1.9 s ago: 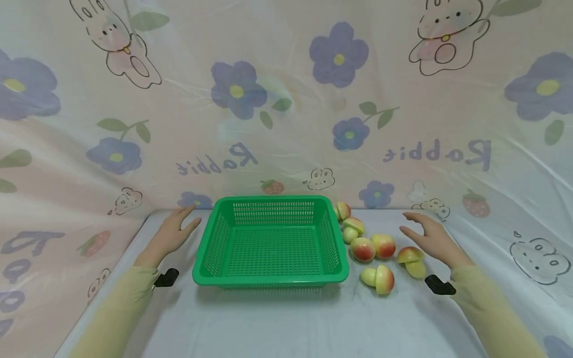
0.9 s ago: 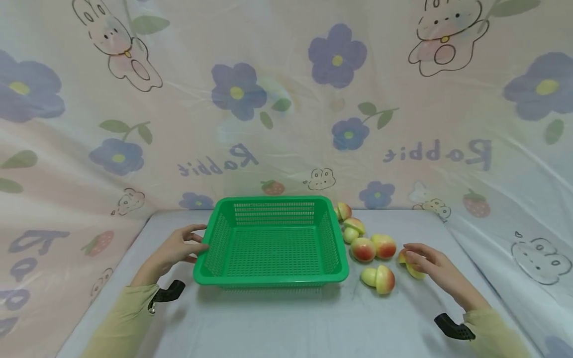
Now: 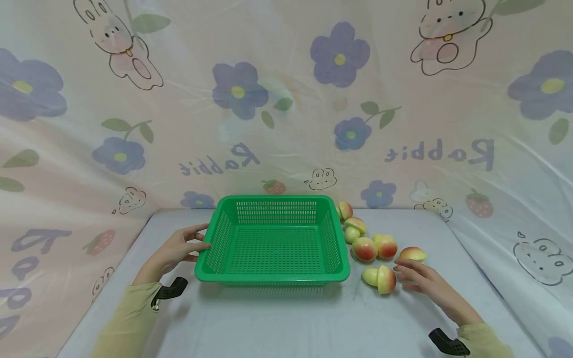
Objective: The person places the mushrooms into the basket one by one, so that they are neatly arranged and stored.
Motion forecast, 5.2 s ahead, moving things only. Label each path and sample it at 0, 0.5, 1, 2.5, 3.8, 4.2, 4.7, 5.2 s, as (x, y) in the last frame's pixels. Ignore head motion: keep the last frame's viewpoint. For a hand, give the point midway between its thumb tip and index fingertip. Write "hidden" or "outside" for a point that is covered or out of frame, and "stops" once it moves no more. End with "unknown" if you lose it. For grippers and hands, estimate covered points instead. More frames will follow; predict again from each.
yellow toy mushroom with red cap: (381, 278) (381, 278) (380, 279) (383, 278) (371, 240) (347, 230) (325, 218) (300, 218)
right hand: (402, 265) (393, 272) (387, 274) (388, 276) (377, 235) (352, 225) (328, 214) (304, 213)

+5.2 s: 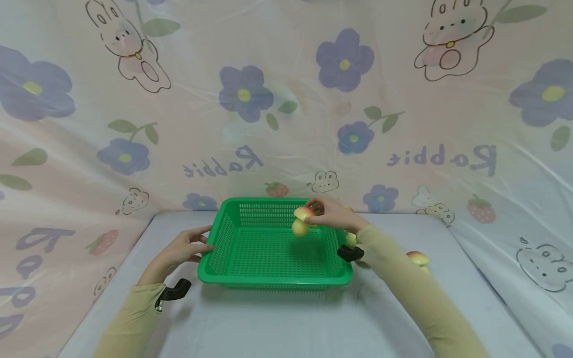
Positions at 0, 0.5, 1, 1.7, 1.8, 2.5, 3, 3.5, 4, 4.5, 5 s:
yellow toy mushroom with red cap: (303, 221) (281, 232) (269, 233) (265, 238) stops
right hand: (306, 215) (282, 227) (271, 228) (266, 233) (266, 232) (262, 228) (263, 228) (266, 224) (277, 224) (285, 221) (303, 212)

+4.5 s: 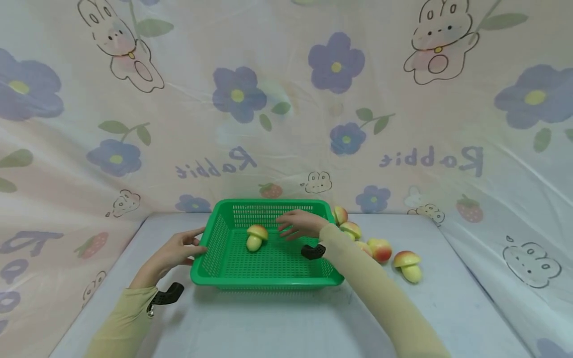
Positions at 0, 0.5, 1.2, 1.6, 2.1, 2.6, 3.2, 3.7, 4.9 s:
right hand: (279, 221) (297, 211) (351, 212) (386, 220) (420, 236) (439, 246) (436, 252) (425, 254) (409, 257)

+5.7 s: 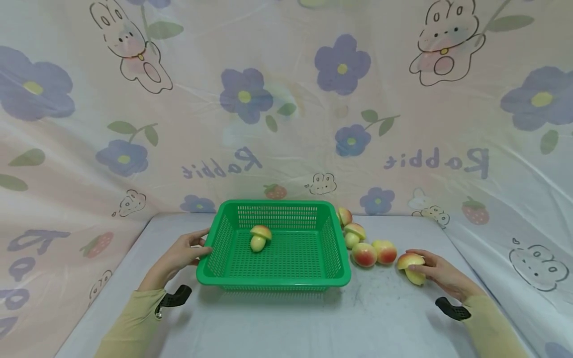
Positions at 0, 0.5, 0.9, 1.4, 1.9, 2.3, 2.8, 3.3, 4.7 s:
yellow toy mushroom with red cap: (413, 267) (413, 269) (415, 272) (416, 271) (411, 262) (400, 251) (383, 242) (353, 228) (288, 226)
right hand: (412, 261) (415, 262) (419, 265) (421, 265) (415, 254) (404, 245) (387, 236) (356, 222) (287, 220)

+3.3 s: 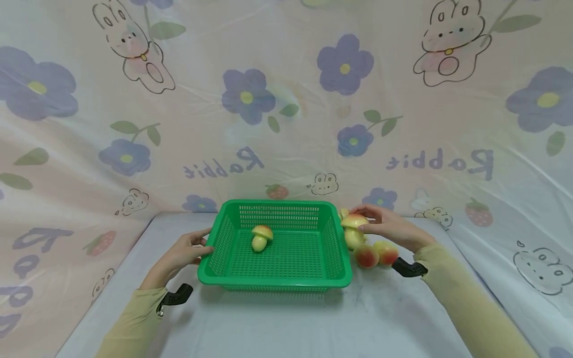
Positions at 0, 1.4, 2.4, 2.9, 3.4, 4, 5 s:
yellow toy mushroom with red cap: (355, 229) (290, 226) (287, 232) (286, 237) stops
right hand: (358, 223) (288, 220) (286, 225) (285, 230) (285, 229) (284, 228) (287, 220)

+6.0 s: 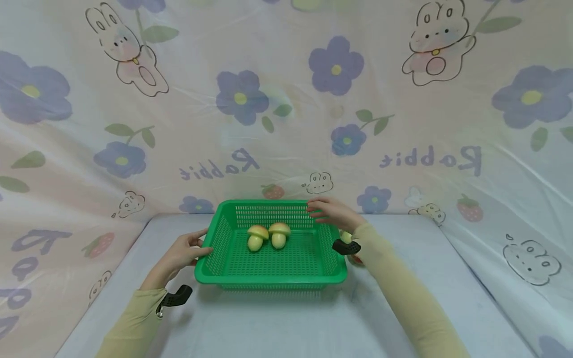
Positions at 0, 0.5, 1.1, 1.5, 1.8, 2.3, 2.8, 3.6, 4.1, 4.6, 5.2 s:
right hand: (312, 204) (335, 199) (373, 210) (395, 222) (398, 235) (389, 244) (387, 249) (391, 244) (390, 244) (397, 247) (398, 250)

